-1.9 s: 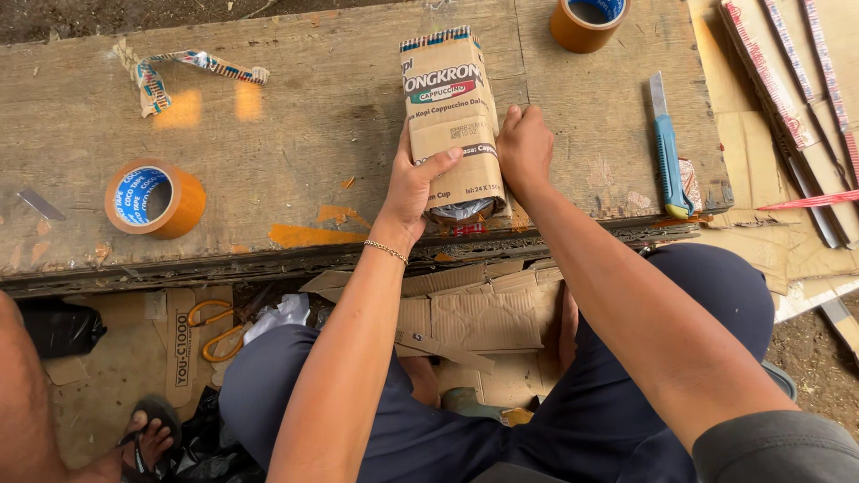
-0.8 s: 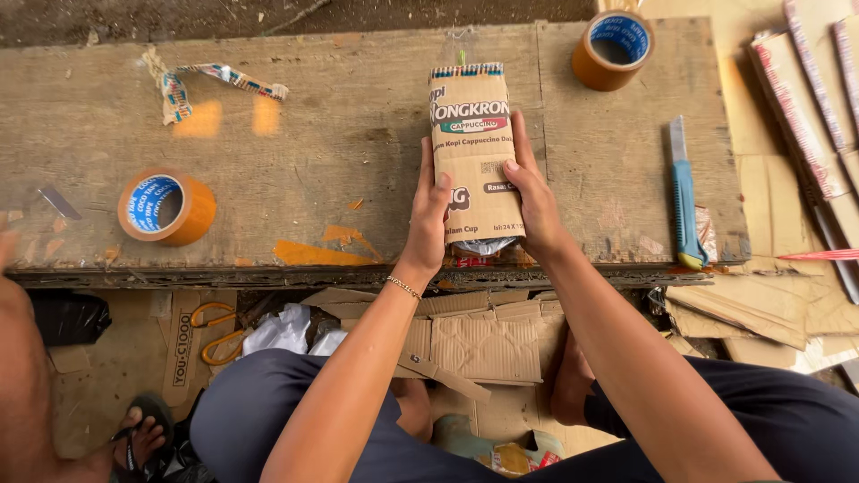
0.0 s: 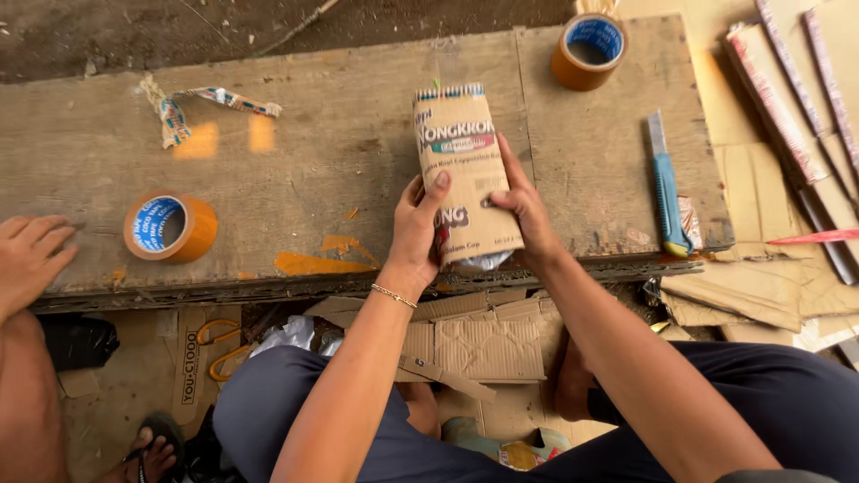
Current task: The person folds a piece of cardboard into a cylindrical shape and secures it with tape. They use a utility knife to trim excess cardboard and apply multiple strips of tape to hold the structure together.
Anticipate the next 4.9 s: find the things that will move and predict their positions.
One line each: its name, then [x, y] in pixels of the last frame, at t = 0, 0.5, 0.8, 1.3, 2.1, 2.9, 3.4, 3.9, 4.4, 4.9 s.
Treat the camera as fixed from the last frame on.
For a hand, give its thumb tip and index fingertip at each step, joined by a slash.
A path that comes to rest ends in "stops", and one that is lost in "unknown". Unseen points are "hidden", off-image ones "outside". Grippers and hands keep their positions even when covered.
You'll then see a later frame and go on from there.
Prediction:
folded cardboard sleeve with seedling: [466, 174] [481, 199] [499, 151] [456, 154] [481, 195] [486, 221] [504, 202] [503, 193] [499, 186] [513, 187]
left hand: [443, 176]/[447, 170] [471, 170]/[478, 145] [504, 227]/[438, 56] [470, 239]/[427, 90] [481, 186]/[463, 143] [484, 179]/[461, 142] [525, 162]/[479, 145] [535, 151]/[480, 95] [523, 161]/[516, 132] [486, 244]/[532, 149]
right hand: [495, 199]/[495, 132] [502, 219]/[517, 137] [503, 244]/[534, 128] [473, 254]/[530, 125] [495, 211]/[534, 133] [503, 211]/[534, 165] [527, 171]/[539, 144] [549, 164]/[556, 143] [516, 214]/[553, 160] [507, 228]/[572, 163]

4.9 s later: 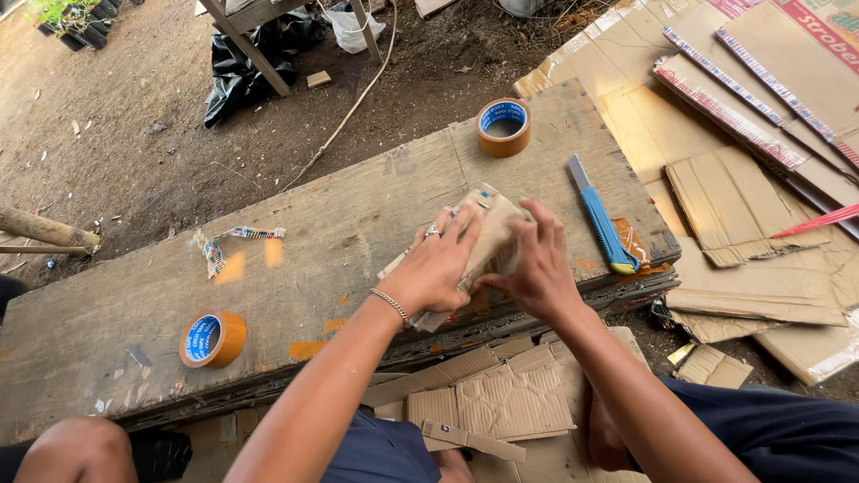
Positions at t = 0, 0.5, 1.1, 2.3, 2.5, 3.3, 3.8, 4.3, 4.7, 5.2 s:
folded cardboard sleeve with seedling: [470, 248] [469, 261] [467, 261] [450, 251] [450, 251] [449, 262] [448, 261] [453, 250] stops
blue utility knife: [599, 217] [599, 217] [599, 217] [598, 204] [601, 212] [584, 311] [533, 312] [517, 292] [524, 256] [518, 278]
left hand: [462, 301]/[478, 213] [454, 305]/[494, 232] [465, 303]/[474, 244] [486, 276]/[478, 233] [483, 278]/[478, 237] [467, 298]/[476, 253] [463, 302]/[471, 257] [468, 289]/[468, 244] [479, 273]/[470, 236] [476, 272]/[452, 216]
right hand: [477, 283]/[509, 217] [513, 292]/[503, 212] [516, 285]/[496, 233] [584, 222]/[613, 193] [608, 230]/[621, 221] [585, 327]/[566, 319] [534, 327]/[524, 355] [513, 304]/[498, 327] [529, 257]/[510, 287] [520, 276]/[514, 307]

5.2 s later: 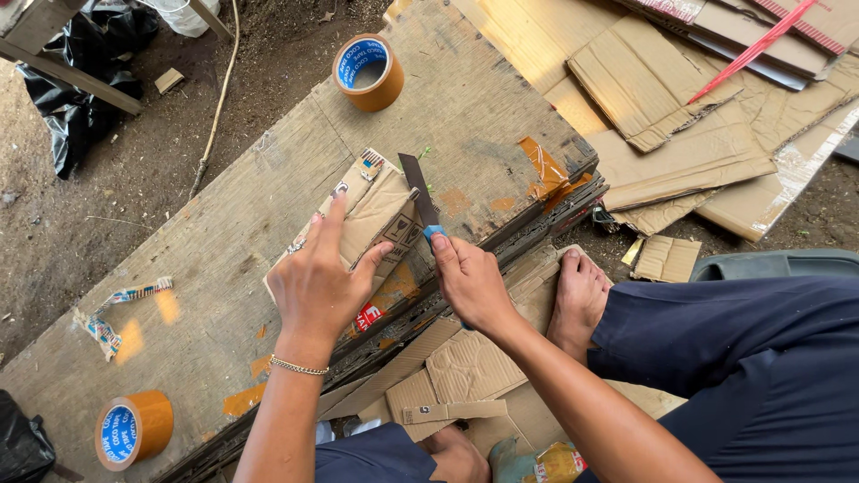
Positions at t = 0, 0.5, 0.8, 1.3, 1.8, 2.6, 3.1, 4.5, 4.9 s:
blue utility knife: [435, 239] [426, 251] [413, 242] [405, 256] [393, 271] [382, 273] [377, 272] [390, 306] [358, 285]
left hand: [388, 248]/[336, 196] [388, 242]/[308, 178] [390, 238]/[311, 176] [395, 240]/[296, 174] [398, 254]/[289, 180] [421, 213]/[355, 186] [395, 241]/[356, 197] [394, 240]/[359, 206] [395, 240]/[363, 207]
right hand: [437, 235]/[445, 269] [428, 251]/[431, 289] [417, 239]/[419, 279] [408, 257]/[416, 287] [398, 270]/[406, 302] [384, 276]/[393, 304] [377, 274]/[389, 306] [389, 305]/[403, 308] [363, 286]/[382, 299]

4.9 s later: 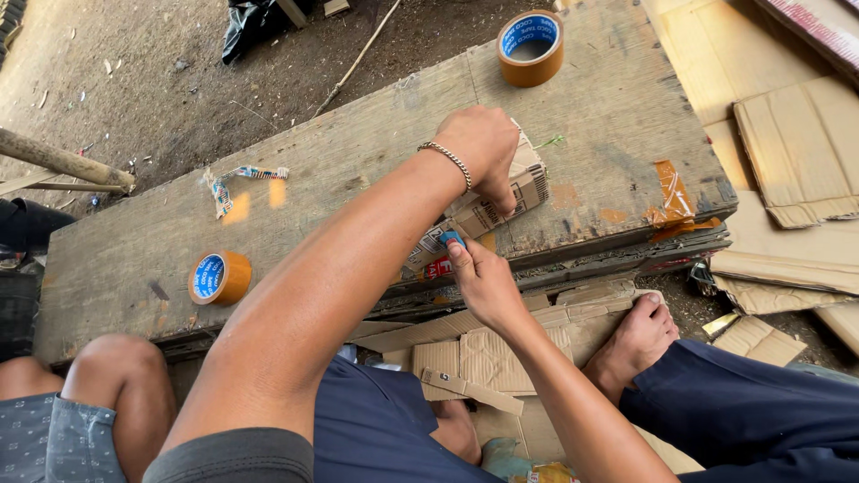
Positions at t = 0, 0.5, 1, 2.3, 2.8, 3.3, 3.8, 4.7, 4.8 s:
folded cardboard sleeve with seedling: [472, 204] [468, 206] [472, 213] [470, 193] [397, 172] [367, 211] [392, 195] [445, 203] [444, 204]
blue utility knife: [451, 241] [427, 292] [416, 272] [604, 252] [623, 171] stops
narrow printed cardboard strip: hidden hidden hidden hidden hidden hidden [395, 235] [500, 392] [500, 392]
left hand: [499, 215]/[482, 174] [498, 214]/[479, 169] [502, 218]/[484, 170] [511, 180]/[477, 125] [368, 132]/[374, 146] [331, 194]/[355, 195] [352, 236]/[367, 238] [439, 265]/[405, 169] [436, 257]/[407, 172]
right hand: [451, 245]/[460, 264] [424, 291]/[433, 301] [415, 275]/[419, 295] [592, 265]/[621, 254] [465, 243]/[503, 158] [403, 267]/[427, 184] [454, 236]/[433, 155] [512, 227]/[470, 147] [511, 225]/[466, 148]

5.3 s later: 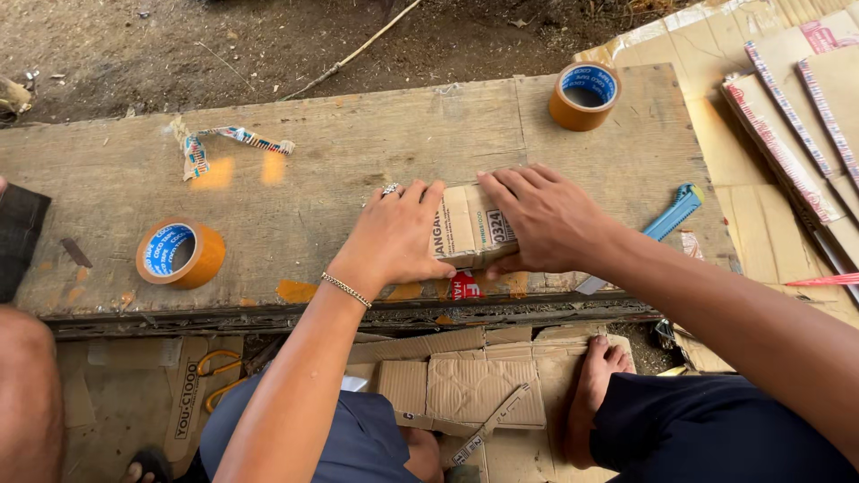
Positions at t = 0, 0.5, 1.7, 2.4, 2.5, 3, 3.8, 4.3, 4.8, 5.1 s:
folded cardboard sleeve with seedling: [463, 225] [463, 226] [461, 229] [449, 233] [449, 233] [457, 231] [468, 219] [485, 217] [478, 215] [476, 214]
blue utility knife: [658, 231] [658, 231] [658, 231] [658, 231] [658, 231] [658, 231] [658, 231] [658, 231] [644, 202] [687, 194]
left hand: [447, 278]/[437, 187] [454, 276]/[447, 187] [432, 262]/[489, 245] [445, 292]/[440, 229] [441, 300]/[438, 205] [427, 259]/[445, 195] [441, 231]/[453, 179] [440, 266]/[464, 186] [440, 266]/[461, 183] [437, 265]/[457, 187]
right hand: [487, 288]/[484, 172] [494, 274]/[483, 181] [593, 171]/[608, 128] [491, 289]/[451, 180] [491, 284]/[454, 182] [496, 273]/[459, 186] [500, 257]/[465, 173] [665, 199]/[624, 176] [684, 228]/[672, 203] [609, 168]/[591, 152]

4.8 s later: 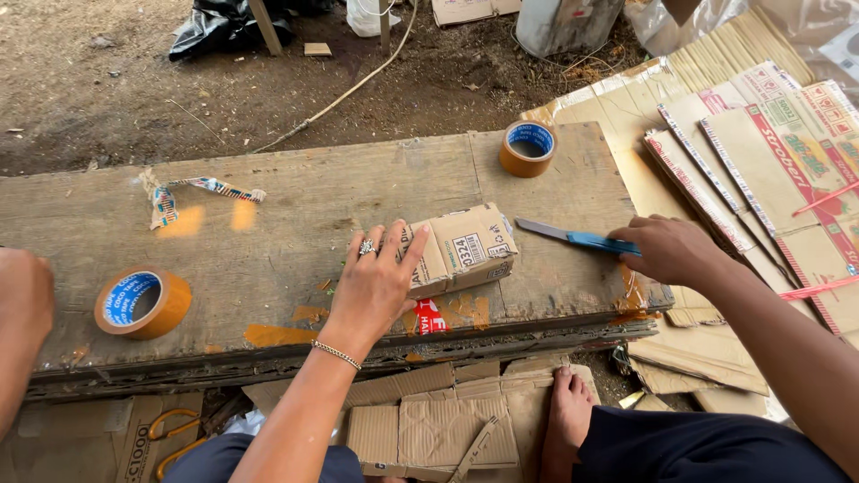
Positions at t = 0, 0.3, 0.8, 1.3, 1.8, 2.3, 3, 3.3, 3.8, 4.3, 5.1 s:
folded cardboard sleeve with seedling: [440, 255] [439, 255] [447, 253] [445, 254] [467, 248] [470, 239] [464, 250] [463, 260] [463, 261] [467, 256] [470, 251]
blue utility knife: [584, 239] [598, 226] stops
brown tape roll: [528, 149] [528, 149] [528, 149] [528, 149] [528, 149] [528, 149] [528, 149] [528, 149] [528, 149] [528, 149] [566, 107]
left hand: [407, 305]/[423, 227] [404, 305]/[420, 230] [415, 306]/[433, 222] [415, 290]/[438, 221] [433, 291]/[465, 218] [484, 285]/[462, 203] [478, 293]/[474, 217] [474, 302]/[467, 233] [468, 306]/[451, 224] [463, 299]/[493, 259] [470, 293]/[500, 258]
right hand: [623, 261]/[612, 240] [550, 211]/[535, 198] outside/[459, 447] [487, 297]/[468, 207] [502, 289]/[487, 203] [499, 285]/[489, 203] [505, 288]/[482, 227] [509, 293]/[477, 237] [508, 301]/[489, 221] [551, 179]/[531, 188] [580, 96]/[581, 109]

